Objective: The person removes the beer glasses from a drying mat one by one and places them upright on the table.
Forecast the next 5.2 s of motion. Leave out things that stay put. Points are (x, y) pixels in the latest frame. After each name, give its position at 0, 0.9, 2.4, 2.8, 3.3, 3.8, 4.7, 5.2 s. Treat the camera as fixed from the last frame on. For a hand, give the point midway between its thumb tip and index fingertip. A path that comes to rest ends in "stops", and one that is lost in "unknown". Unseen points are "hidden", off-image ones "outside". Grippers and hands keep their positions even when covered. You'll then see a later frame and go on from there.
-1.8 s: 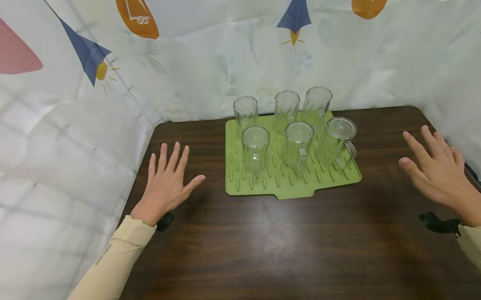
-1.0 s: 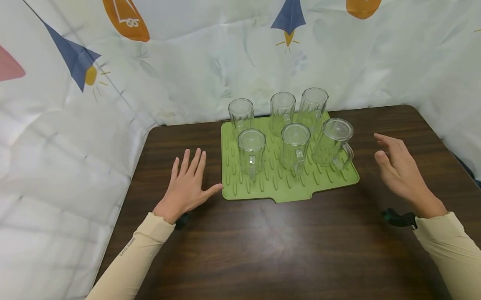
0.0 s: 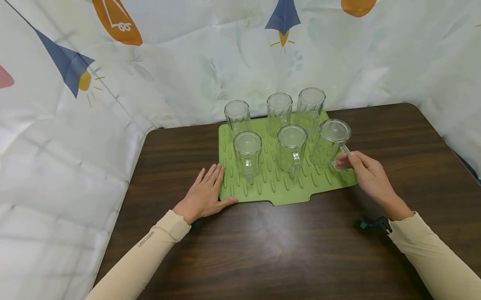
clear glass beer mug: (330, 143) (329, 145) (331, 142) (336, 134) (346, 121) (352, 109) (357, 111) (352, 114)
right hand: (340, 158) (338, 158) (339, 152) (345, 147) (352, 137) (357, 129) (352, 135) (345, 140)

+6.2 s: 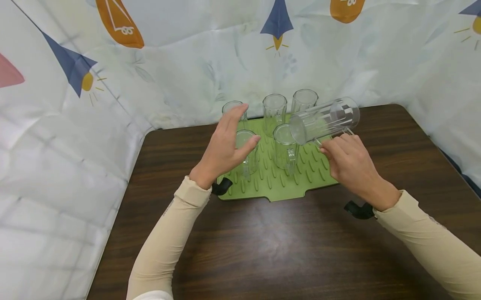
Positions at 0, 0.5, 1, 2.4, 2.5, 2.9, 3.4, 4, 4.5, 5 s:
clear glass beer mug: (324, 121) (319, 124) (315, 125) (312, 124) (312, 124) (313, 123) (315, 122) (313, 120) stops
left hand: (246, 120) (271, 125) (286, 132) (291, 132) (291, 132) (292, 131) (293, 131) (291, 129) stops
right hand: (317, 148) (311, 151) (308, 153) (304, 152) (304, 151) (305, 151) (306, 150) (320, 141) (353, 119) (352, 123)

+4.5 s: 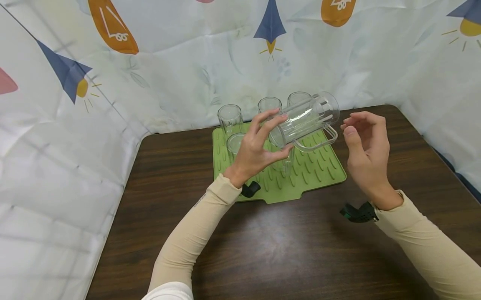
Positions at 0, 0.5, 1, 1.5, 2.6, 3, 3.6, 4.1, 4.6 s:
clear glass beer mug: (304, 120) (304, 118) (302, 117) (302, 118) (306, 115) (308, 112) (337, 93) (356, 87) (366, 89)
left hand: (282, 130) (282, 129) (281, 128) (281, 128) (281, 129) (276, 130) (248, 131) (230, 144) (219, 156)
right hand: (344, 120) (344, 124) (328, 130) (325, 130) (330, 130) (334, 128) (359, 112) (373, 103) (380, 102)

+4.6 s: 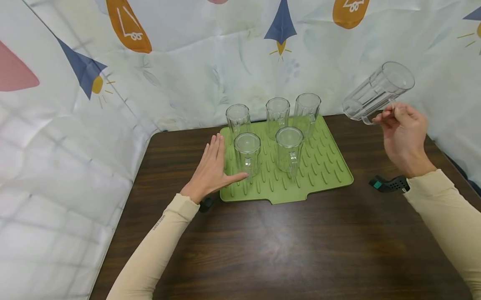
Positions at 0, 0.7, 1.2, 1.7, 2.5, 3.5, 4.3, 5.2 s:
clear glass beer mug: (377, 92) (368, 101) (359, 104) (354, 109) (351, 111) stops
right hand: (391, 104) (377, 110) (365, 112) (360, 116) (357, 117) (356, 117) (380, 108) (349, 121)

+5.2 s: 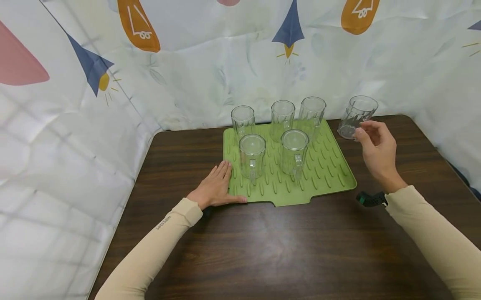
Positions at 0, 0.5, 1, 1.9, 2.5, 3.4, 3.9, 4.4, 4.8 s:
clear glass beer mug: (293, 152) (293, 152) (293, 152) (293, 152) (293, 152) (294, 150) (295, 150) (299, 147) (304, 141)
right hand: (355, 125) (333, 143) (312, 154) (299, 161) (290, 165) (291, 166) (296, 164) (300, 162) (306, 160)

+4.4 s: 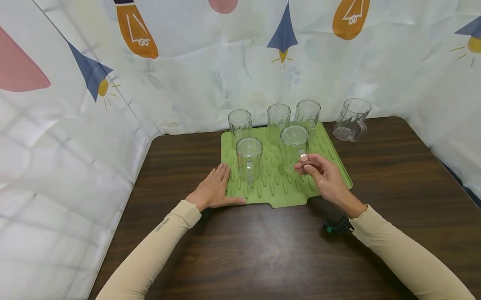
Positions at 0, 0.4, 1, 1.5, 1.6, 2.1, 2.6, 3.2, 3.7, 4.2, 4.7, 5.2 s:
clear glass beer mug: (295, 149) (299, 143) (306, 135) (312, 130) (313, 128) (318, 123) (320, 123) (314, 127) (306, 135) (306, 138) (310, 140) (310, 140)
right hand: (295, 163) (301, 162) (308, 158) (315, 152) (317, 150) (323, 145) (321, 145) (318, 151) (313, 159) (311, 165) stops

